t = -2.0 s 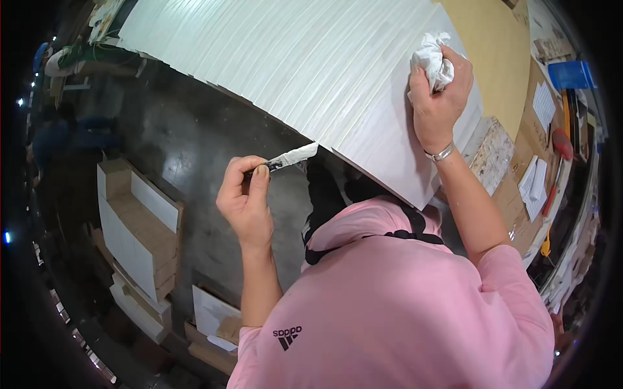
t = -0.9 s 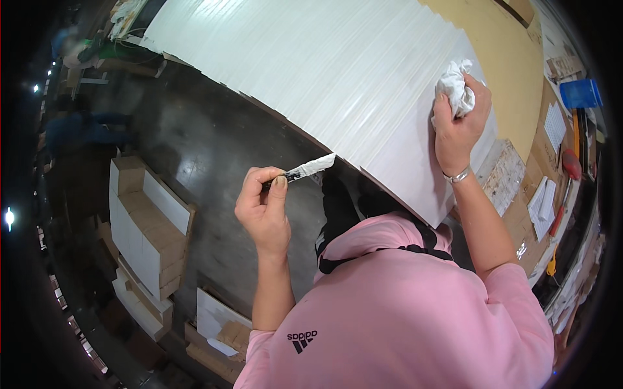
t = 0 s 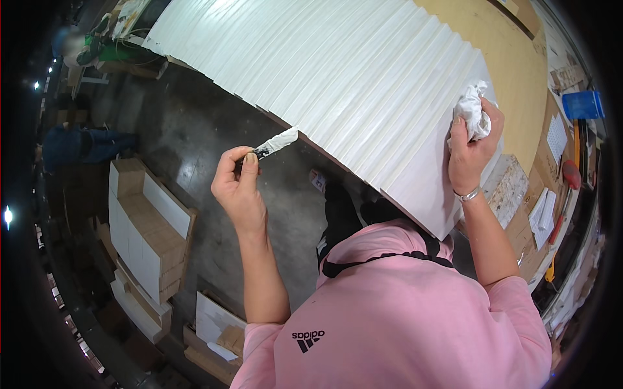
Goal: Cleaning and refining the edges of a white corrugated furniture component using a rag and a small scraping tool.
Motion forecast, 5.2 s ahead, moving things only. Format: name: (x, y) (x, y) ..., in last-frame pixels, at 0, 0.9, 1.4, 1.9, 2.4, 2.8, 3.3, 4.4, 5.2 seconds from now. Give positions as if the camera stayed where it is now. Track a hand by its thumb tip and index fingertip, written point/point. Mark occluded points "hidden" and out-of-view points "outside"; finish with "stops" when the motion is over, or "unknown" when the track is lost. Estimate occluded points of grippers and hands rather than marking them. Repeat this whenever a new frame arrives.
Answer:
small scraper blade with white-wrapped end: (274, 144) (276, 145) (262, 147) (232, 122) (235, 119) (234, 118) (228, 115) (206, 142) (172, 193)
crumpled white rag: (472, 111) (472, 111) (474, 111) (477, 114) (478, 115) (479, 115) (479, 115) (459, 90) (276, 173)
left hand: (253, 152)/(253, 150) (255, 154)/(254, 151) (244, 157)/(244, 156) (214, 135)/(216, 132) (219, 129)/(219, 127) (216, 126)/(217, 125) (210, 122)/(210, 121) (192, 155)/(192, 150) (166, 211)/(166, 206)
right hand: (458, 120)/(476, 100) (458, 121)/(476, 101) (460, 122)/(477, 101) (464, 123)/(479, 104) (469, 122)/(484, 104) (470, 122)/(484, 104) (469, 122)/(483, 104) (455, 107)/(464, 77) (289, 188)/(275, 154)

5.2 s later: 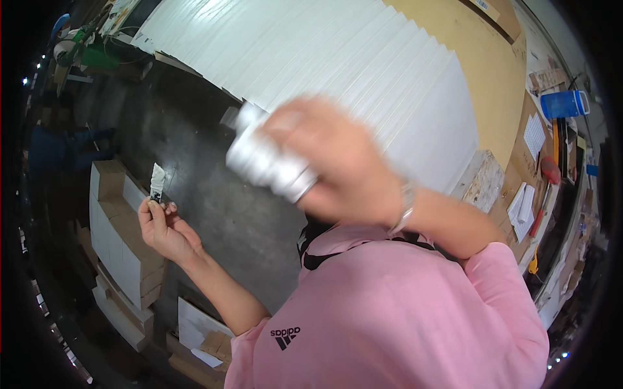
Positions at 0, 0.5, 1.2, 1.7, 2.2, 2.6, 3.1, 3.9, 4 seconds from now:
small scraper blade with white-wrapped end: (157, 185) (189, 174) (286, 158) (288, 158) (287, 158) (287, 160) (200, 168) (187, 178) (188, 174)
crumpled white rag: (265, 156) (407, 99) (417, 128) (417, 129) (418, 129) (364, 150) (286, 182) (405, 54) (386, 45)
left hand: (150, 202)/(150, 197) (176, 193)/(174, 186) (267, 162)/(266, 159) (266, 163)/(264, 160) (265, 163)/(263, 161) (263, 165)/(261, 162) (187, 187)/(185, 182) (176, 192)/(174, 188) (175, 189)/(175, 186)
right hand: (275, 172)/(265, 136) (400, 111)/(405, 80) (409, 142)/(426, 115) stops

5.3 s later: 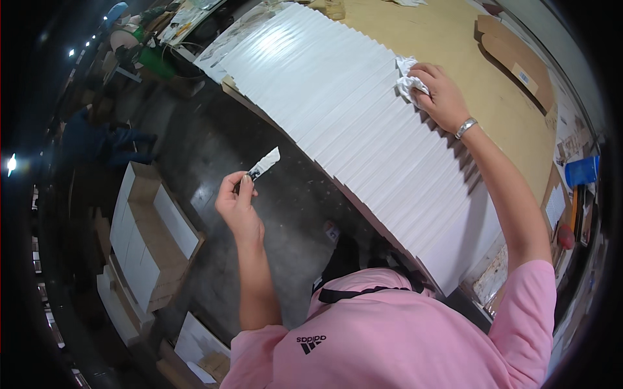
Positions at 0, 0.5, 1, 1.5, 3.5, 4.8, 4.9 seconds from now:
small scraper blade with white-wrapped end: (262, 164) (260, 149) (264, 135) (267, 133) (280, 146) (225, 102) (226, 99)
crumpled white rag: (410, 83) (414, 83) (421, 85) (423, 85) (422, 85) (350, 65) (361, 67)
left hand: (247, 176)/(248, 174) (244, 158)/(245, 155) (247, 138)/(249, 137) (249, 135)/(250, 133) (260, 146)/(259, 145) (210, 105)/(210, 103) (211, 102)/(211, 99)
right hand: (417, 90)/(411, 79) (421, 92)/(416, 79) (428, 95)/(420, 80) (431, 96)/(421, 79) (430, 94)/(421, 78) (355, 77)/(350, 57) (368, 77)/(363, 59)

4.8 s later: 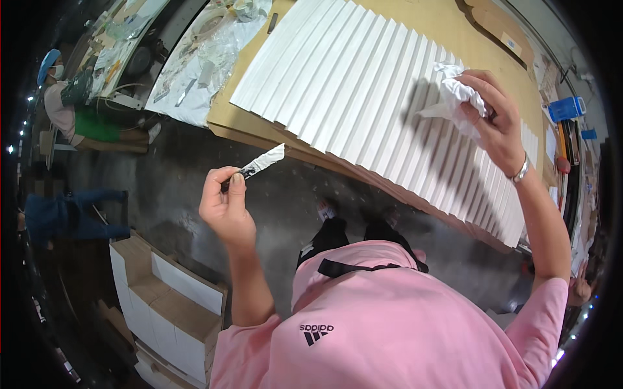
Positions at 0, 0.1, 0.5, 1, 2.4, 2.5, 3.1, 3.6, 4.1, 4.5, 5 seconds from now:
small scraper blade with white-wrapped end: (261, 162) (259, 156) (231, 141) (194, 109) (207, 71) (201, 75) (202, 35) (196, 56) (190, 83) (200, 80) (199, 78)
crumpled white rag: (458, 95) (453, 90) (444, 95) (447, 98) (446, 106) (446, 106) (440, 101) (403, 71) (438, 84) (453, 93) (455, 96)
left hand: (238, 175)/(236, 170) (236, 168)/(234, 164) (212, 155)/(211, 151) (186, 116)/(188, 111) (192, 75)/(197, 71) (188, 78)/(194, 75) (200, 48)/(198, 41) (372, 116)/(388, 79) (185, 96)/(187, 92) (192, 88)/(190, 83) (194, 81)/(195, 79)
right hand: (465, 110)/(458, 86) (462, 103)/(456, 82) (456, 112)/(448, 87) (458, 115)/(450, 90) (454, 129)/(447, 100) (454, 128)/(447, 100) (449, 122)/(445, 97) (413, 84)/(411, 65) (447, 99)/(445, 80) (462, 109)/(458, 85) (466, 114)/(460, 88)

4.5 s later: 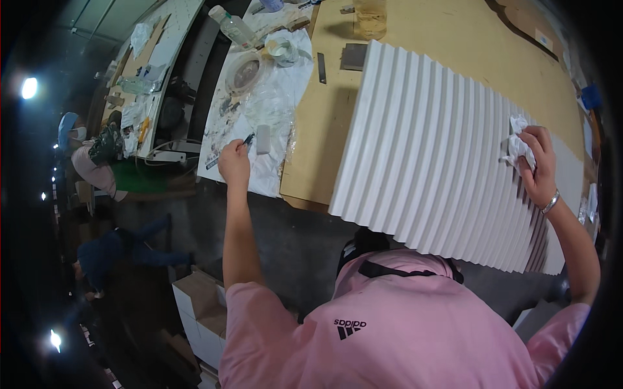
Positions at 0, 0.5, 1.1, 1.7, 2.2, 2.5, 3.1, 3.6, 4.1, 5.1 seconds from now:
small scraper blade with white-wrapped end: (250, 137) (248, 134) (251, 130) (295, 64) (348, 32) (353, 33) (343, 37) (340, 37) (342, 37) (352, 40)
left hand: (244, 148)/(240, 142) (243, 140)/(243, 137) (245, 136)/(245, 132) (277, 74)/(282, 68) (321, 28)/(337, 21) (330, 25)/(345, 21) (320, 29)/(325, 31) (318, 31)/(323, 34) (318, 32)/(322, 34) (329, 32)/(333, 36)
right hand: (525, 161)/(523, 138) (529, 165)/(524, 140) (527, 165)/(523, 140) (520, 170)/(520, 146) stops

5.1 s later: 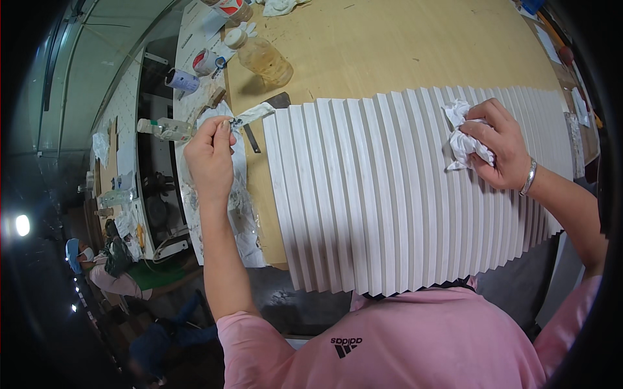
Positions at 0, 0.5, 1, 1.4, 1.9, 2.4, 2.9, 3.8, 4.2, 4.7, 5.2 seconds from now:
left hand: (225, 123)/(232, 122) (227, 119)/(233, 117) (226, 127)/(234, 115) (230, 125)/(239, 114) (226, 126)/(240, 111) (228, 119)/(243, 105) (225, 114)/(234, 102) (228, 123)/(233, 114) stops

